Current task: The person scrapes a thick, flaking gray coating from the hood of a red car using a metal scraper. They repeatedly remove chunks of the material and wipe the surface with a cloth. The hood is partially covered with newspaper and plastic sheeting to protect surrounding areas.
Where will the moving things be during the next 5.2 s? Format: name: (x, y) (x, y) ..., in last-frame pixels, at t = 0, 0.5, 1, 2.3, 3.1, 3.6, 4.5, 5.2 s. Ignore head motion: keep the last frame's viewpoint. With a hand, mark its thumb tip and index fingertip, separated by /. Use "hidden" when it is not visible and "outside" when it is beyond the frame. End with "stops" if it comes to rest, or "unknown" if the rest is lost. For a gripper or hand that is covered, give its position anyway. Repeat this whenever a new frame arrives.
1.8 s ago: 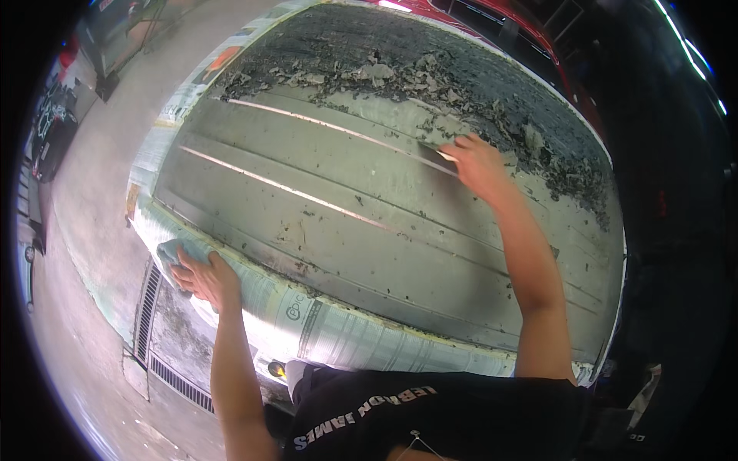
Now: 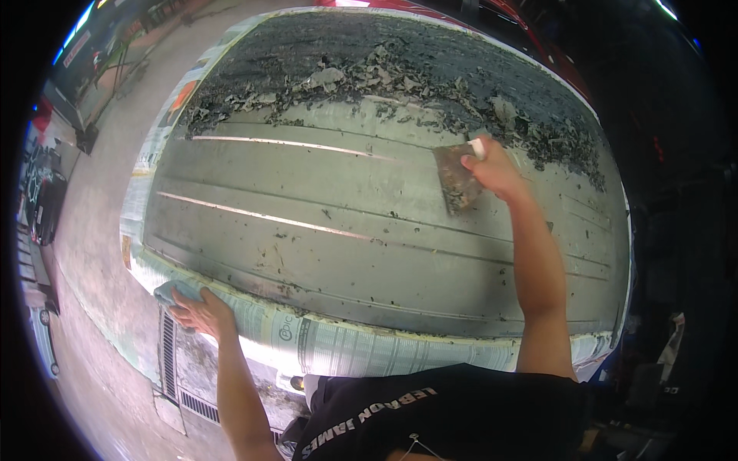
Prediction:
wide metal scraper with white grip: (459, 174) (455, 162) (442, 159) (481, 159) (463, 152) (436, 145) (523, 168) (467, 157)
right hand: (464, 158)/(470, 149) (462, 144)/(467, 131) (451, 138)/(457, 126) (480, 148)/(479, 141) (459, 140)/(457, 131) (435, 134)/(434, 124) (518, 157)/(512, 145) (473, 146)/(468, 137)

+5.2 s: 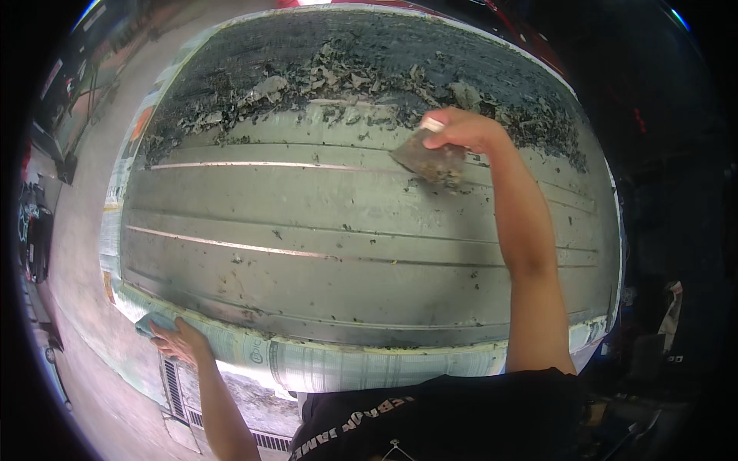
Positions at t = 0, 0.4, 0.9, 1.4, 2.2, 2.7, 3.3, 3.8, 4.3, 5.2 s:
wide metal scraper with white grip: (430, 156) (491, 149) (479, 143) (468, 138) (485, 141) (479, 147) (493, 155) (450, 145) (495, 149) (516, 159)
right hand: (435, 143)/(429, 133) (492, 140)/(488, 128) (474, 141)/(465, 122) (466, 140)/(451, 123) (481, 140)/(466, 121) (471, 143)/(461, 126) (487, 150)/(483, 133) (451, 142)/(446, 125) (491, 146)/(482, 131) (511, 148)/(510, 137)

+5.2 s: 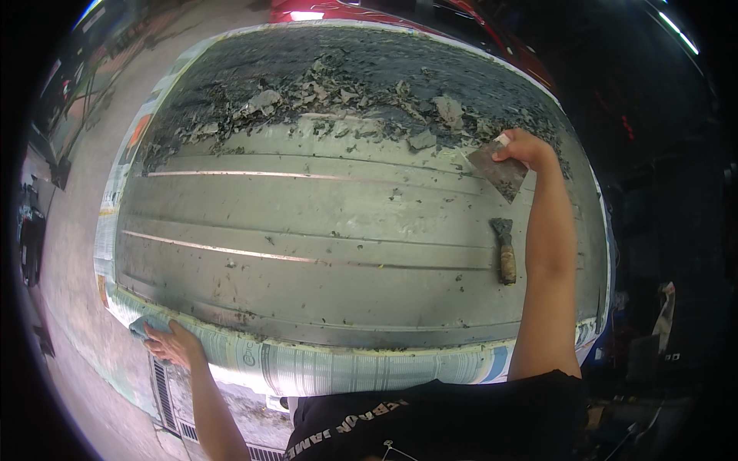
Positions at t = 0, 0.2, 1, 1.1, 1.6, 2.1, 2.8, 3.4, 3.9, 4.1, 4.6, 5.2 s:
wide metal scraper with white grip: (499, 168) (497, 166) (417, 126) (424, 102) (471, 144) (462, 158) (440, 165) (447, 172) (446, 126) (458, 110) (441, 106) (449, 146)
right hand: (494, 158)/(493, 148) (495, 154)/(494, 145) (428, 115)/(435, 99) (432, 97)/(437, 81) (486, 148)/(476, 135) (473, 154)/(464, 143) (460, 174)/(446, 165) (469, 166)/(458, 162) (462, 127)/(452, 119) (472, 118)/(465, 108) (454, 111)/(443, 103) (473, 159)/(457, 148)

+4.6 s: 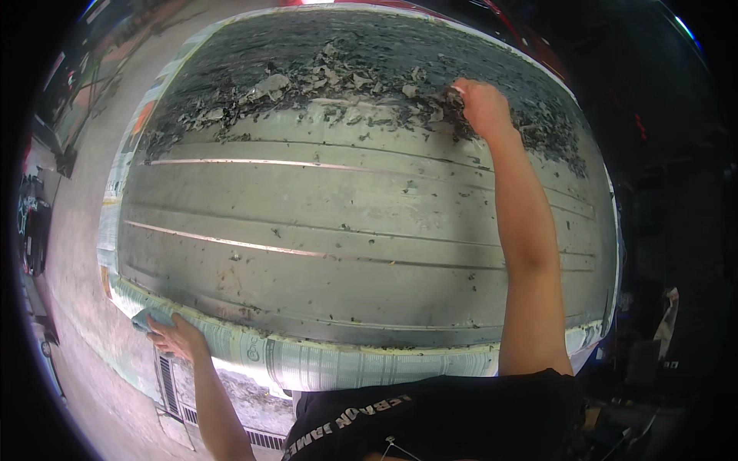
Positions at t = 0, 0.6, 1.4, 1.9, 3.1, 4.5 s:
wide metal scraper with white grip: (457, 96) (464, 137) (453, 134) (457, 129) (462, 96) (467, 115)
right hand: (470, 102)/(459, 93) (489, 152)/(473, 140) (472, 139)/(460, 128) (475, 132)/(465, 124) (475, 105)/(457, 91) (483, 115)/(474, 106)

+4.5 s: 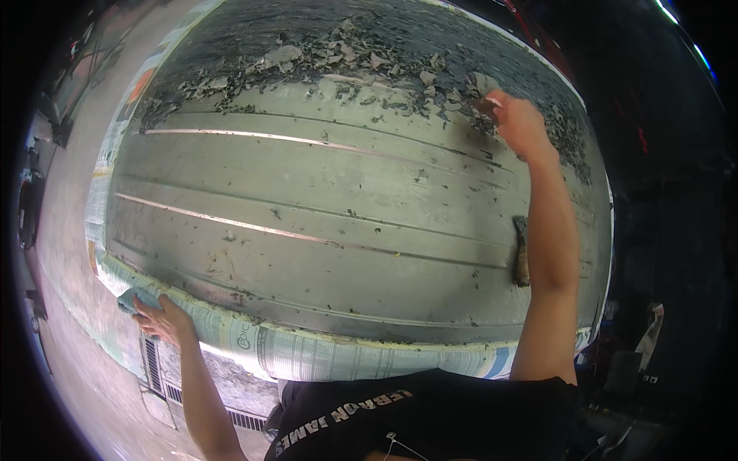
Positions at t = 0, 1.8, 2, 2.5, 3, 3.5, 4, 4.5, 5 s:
wide metal scraper with white grip: (485, 108) (529, 112) (511, 137) (494, 134) (483, 126) (477, 141) (469, 172) (479, 169) (454, 163)
right hand: (502, 111)/(493, 100) (539, 106)/(540, 93) (510, 128)/(510, 113) (493, 125)/(489, 112) (480, 121)/(474, 98) (480, 136)/(473, 122) (491, 182)/(482, 176) (502, 179)/(491, 172) (475, 176)/(467, 172)

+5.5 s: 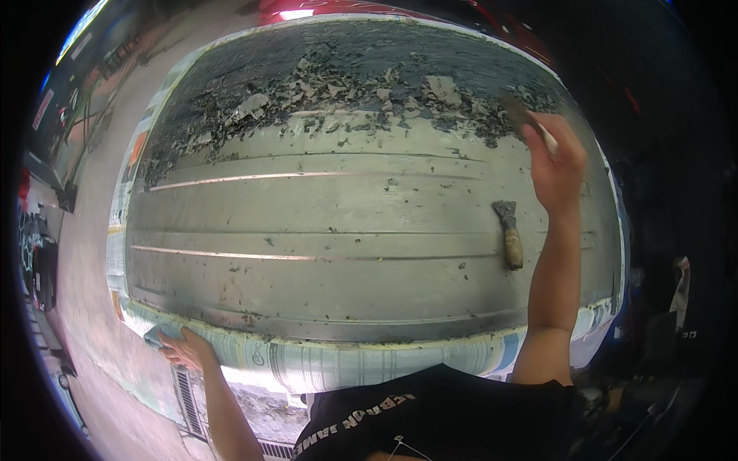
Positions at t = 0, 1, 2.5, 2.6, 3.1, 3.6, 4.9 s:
wide metal scraper with white grip: (525, 120) (470, 166) (457, 146) (450, 127) (478, 102) (445, 128) (522, 55)
right hand: (530, 129)/(521, 117) (494, 169)/(474, 159) (478, 148)/(463, 142) (470, 133)/(455, 126) (485, 101)/(474, 93) (464, 132)/(451, 125) (525, 67)/(526, 61)

